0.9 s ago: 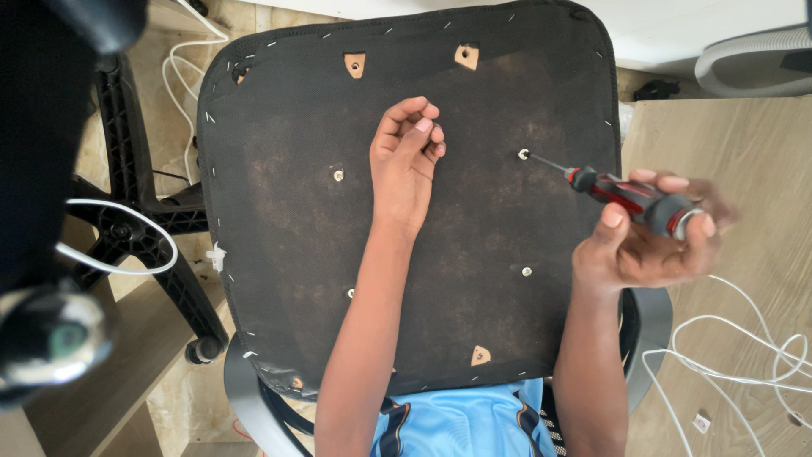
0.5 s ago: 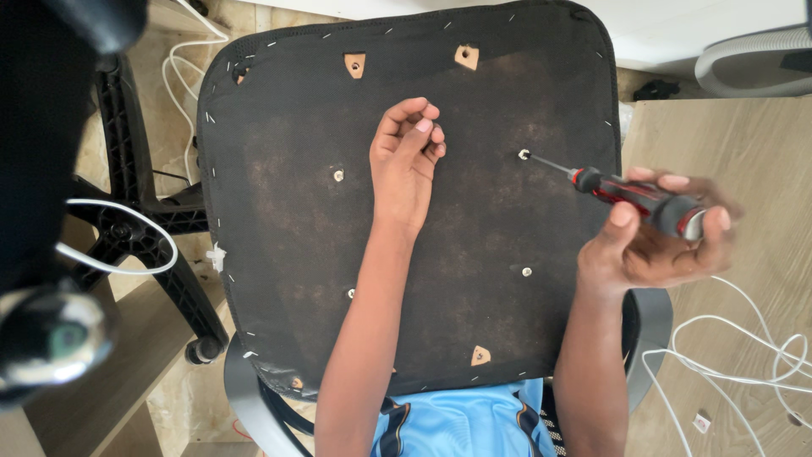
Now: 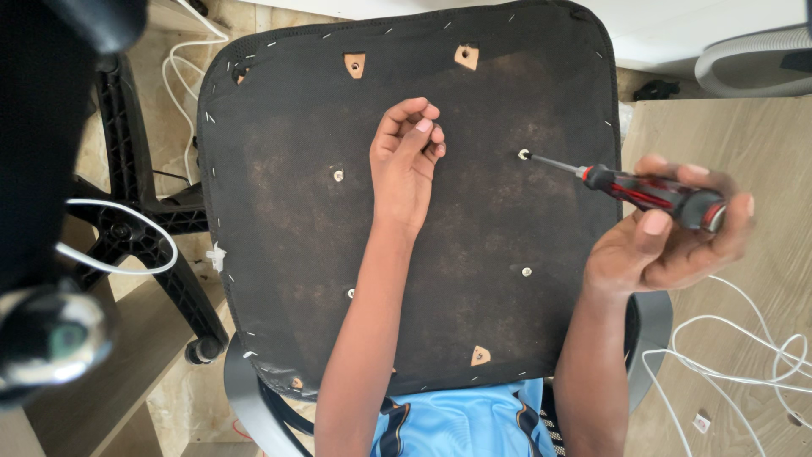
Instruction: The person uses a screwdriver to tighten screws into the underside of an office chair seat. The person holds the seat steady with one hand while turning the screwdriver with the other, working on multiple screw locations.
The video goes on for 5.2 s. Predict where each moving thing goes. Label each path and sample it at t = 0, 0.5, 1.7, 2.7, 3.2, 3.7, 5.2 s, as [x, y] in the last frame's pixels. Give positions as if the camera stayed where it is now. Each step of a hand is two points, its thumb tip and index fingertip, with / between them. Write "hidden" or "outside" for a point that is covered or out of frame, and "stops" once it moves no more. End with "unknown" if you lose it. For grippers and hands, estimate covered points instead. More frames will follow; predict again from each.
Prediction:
red and black screwdriver: [633, 189] [640, 183] [415, 163] [423, 157] stops
left hand: [424, 119]/[427, 103] [427, 120]/[431, 104] [375, 112]/[413, 111] [390, 110]/[429, 110] stops
right hand: [655, 212]/[743, 199] [651, 200]/[759, 203] [517, 170]/[538, 150] [514, 167]/[520, 141] [514, 163]/[523, 139] [517, 169]/[512, 148] [513, 167]/[522, 137]

